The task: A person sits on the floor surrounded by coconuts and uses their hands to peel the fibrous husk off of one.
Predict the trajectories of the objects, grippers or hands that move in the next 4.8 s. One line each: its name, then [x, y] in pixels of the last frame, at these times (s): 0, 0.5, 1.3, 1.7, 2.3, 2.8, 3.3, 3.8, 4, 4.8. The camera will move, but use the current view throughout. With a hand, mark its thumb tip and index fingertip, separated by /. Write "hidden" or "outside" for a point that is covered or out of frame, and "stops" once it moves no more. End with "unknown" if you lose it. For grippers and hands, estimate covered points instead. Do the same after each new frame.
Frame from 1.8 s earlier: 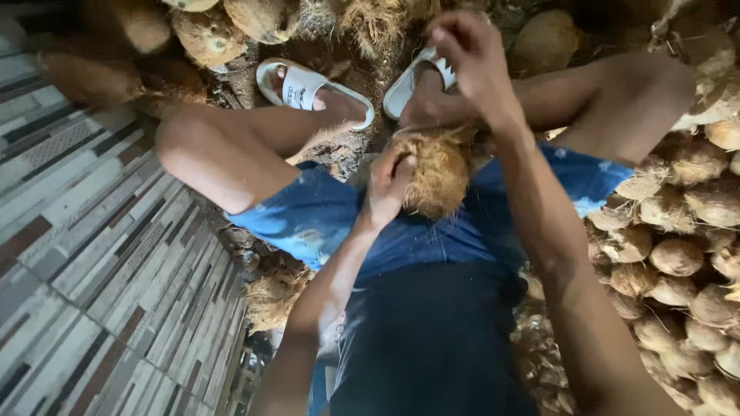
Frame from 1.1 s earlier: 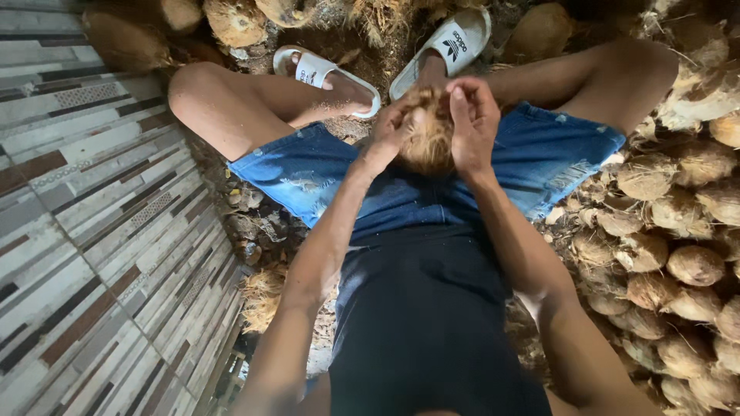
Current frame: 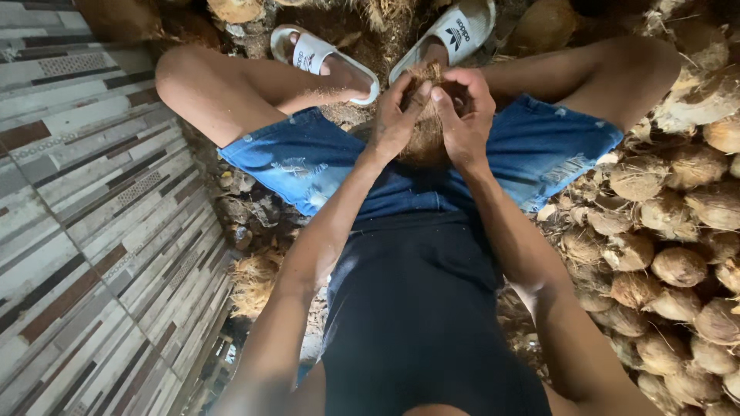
fibrous brown coconut: [425, 125] [422, 130] [414, 130] [414, 128] [414, 127] [415, 127] [425, 126] [433, 115] [437, 117] [427, 106]
left hand: [429, 86]/[430, 62] [429, 88]/[432, 73] [424, 78]/[428, 90] [418, 76]/[425, 84] [410, 74]/[405, 101] [426, 77]/[418, 93] [456, 86]/[425, 101] [437, 75]/[430, 82] [445, 76]/[433, 89] [426, 57]/[408, 82]
right hand: [438, 88]/[444, 80] [436, 99]/[436, 106] [433, 106]/[424, 111] [446, 97]/[436, 102] [448, 104]/[435, 123] [453, 91]/[442, 117] [478, 112]/[454, 129] [469, 120]/[451, 147] [475, 138]/[462, 167] [462, 131]/[459, 152]

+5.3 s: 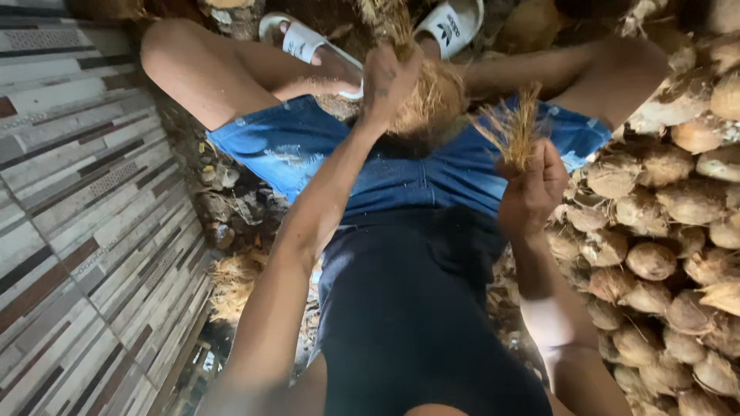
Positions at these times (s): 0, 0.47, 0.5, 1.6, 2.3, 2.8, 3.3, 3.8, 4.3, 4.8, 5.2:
fibrous brown coconut: [424, 99] [421, 104] [421, 102] [417, 85] [416, 79] [417, 79] [422, 76] [423, 102] stops
tuft of husk fiber: [515, 133] [465, 2] outside outside outside outside hidden hidden hidden hidden hidden
left hand: [418, 49]/[415, 76] [424, 55]/[407, 85] [421, 54]/[404, 87] [419, 58]/[398, 89] [421, 60]/[412, 67] [424, 56]/[409, 86] [443, 48]/[418, 72] [416, 69]/[419, 49] [418, 61]/[422, 52] [420, 57]/[425, 50] [423, 61]/[427, 57]
right hand: [539, 148]/[525, 173] [465, 23]/[474, 55] [463, 15]/[473, 48] outside outside outside outside [453, 55]/[452, 40] [448, 57]/[443, 53] [427, 66]/[433, 62] [434, 74]/[439, 77]

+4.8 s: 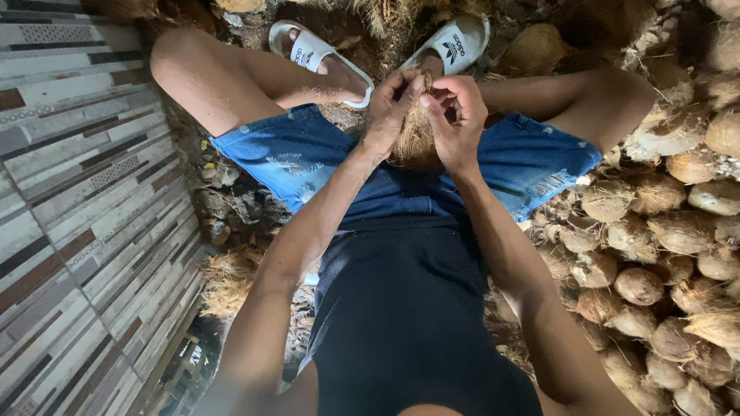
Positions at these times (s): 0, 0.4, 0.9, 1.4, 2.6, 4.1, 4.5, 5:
tuft of husk fiber: hidden hidden hidden hidden hidden [447, 104] [462, 93] [485, 105]
left hand: [421, 82]/[427, 75] [423, 87]/[428, 82] [428, 97]/[428, 77] [429, 97]/[431, 76] [432, 87]/[437, 74] [428, 82]/[434, 75] [418, 70]/[418, 95] [447, 89]/[426, 76]
right hand: [425, 94]/[432, 90] [432, 102]/[438, 103] [442, 88]/[439, 93] [432, 81]/[450, 102] [438, 83]/[461, 116] [444, 112]/[439, 112] [457, 100]/[439, 103] [470, 105]/[457, 105]

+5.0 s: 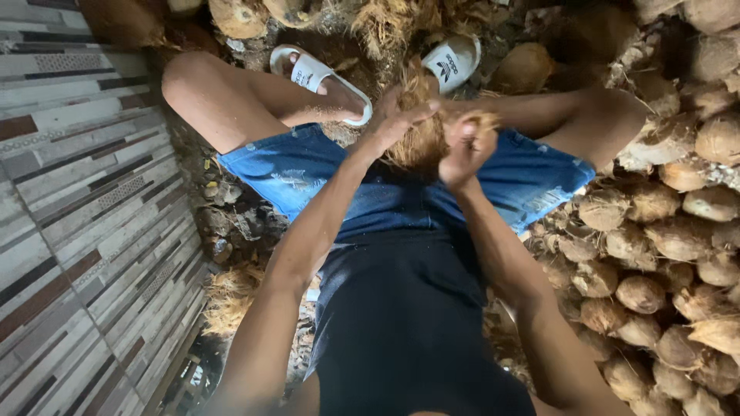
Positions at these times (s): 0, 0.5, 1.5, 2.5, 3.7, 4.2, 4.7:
fibrous brown coconut: [416, 136] [426, 142] [421, 112] [425, 100] [427, 142] [428, 149] [426, 149]
tuft of husk fiber: [480, 121] [509, 1] outside outside hidden hidden hidden
left hand: [443, 108]/[423, 96] [439, 121]/[419, 93] [432, 106]/[427, 92] [436, 97]/[430, 88] [420, 110]/[423, 96] [427, 126]/[431, 108] [443, 107]/[446, 116]
right hand: [465, 122]/[453, 122] [499, 13]/[486, 8] outside outside [454, 103]/[449, 92] [432, 113]/[455, 126] [438, 111]/[445, 141]

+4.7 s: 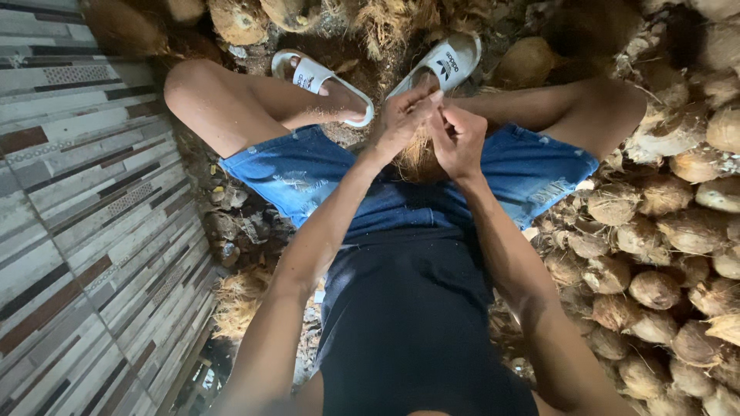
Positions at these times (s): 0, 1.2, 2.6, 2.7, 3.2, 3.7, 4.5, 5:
fibrous brown coconut: [421, 146] [432, 156] [414, 151] [414, 151] [413, 149] [408, 148] [411, 144] [407, 149]
left hand: [436, 102]/[440, 111] [470, 103]/[463, 129] [441, 97]/[443, 131] [443, 94]/[440, 129] [424, 92]/[409, 128] [418, 87]/[406, 123] [424, 89]/[411, 128] [413, 114]/[421, 121]
right hand: [431, 106]/[440, 136] [477, 121]/[477, 146] [432, 120]/[439, 151] [433, 121]/[440, 154] [424, 121]/[426, 119] [415, 125]/[415, 122] [424, 128]/[432, 126] [406, 122]/[425, 141]

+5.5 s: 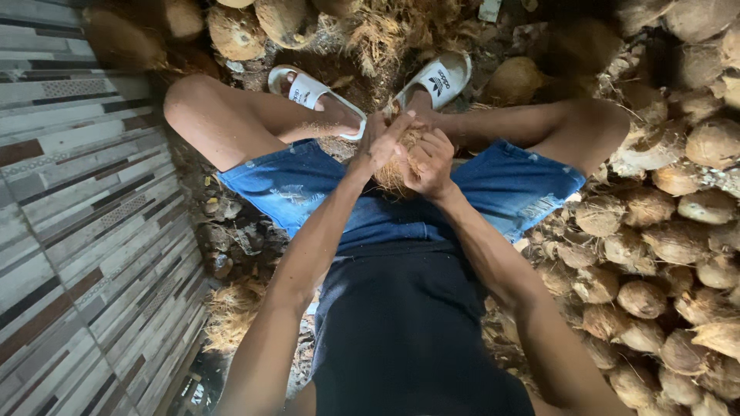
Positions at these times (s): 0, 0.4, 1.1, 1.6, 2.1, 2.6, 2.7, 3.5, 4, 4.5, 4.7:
fibrous brown coconut: [400, 158] [404, 154] [398, 156] [403, 153] [403, 154] [399, 150] [401, 147] [402, 143] [405, 137] [399, 139] [399, 139]
thin strip of husk fiber: hidden hidden hidden hidden hidden hidden hidden hidden [383, 183] [429, 123] [441, 113]
left hand: [408, 153]/[408, 121] [417, 113]/[405, 139] [414, 112]/[400, 139] [405, 105]/[389, 130] [411, 106]/[404, 129] [414, 107]/[395, 125] [420, 112]/[405, 103] [406, 113]/[384, 98] [407, 109]/[384, 100] [401, 102]/[381, 96] [402, 106]/[378, 95]
right hand: [394, 147]/[411, 164] [423, 135]/[432, 146] [398, 150]/[411, 162] [418, 136]/[412, 128] [427, 127]/[422, 146] [426, 140]/[423, 158] [434, 126]/[413, 130] [407, 137]/[396, 140] [387, 183]/[389, 181] [420, 139]/[409, 156] [437, 130]/[428, 155]

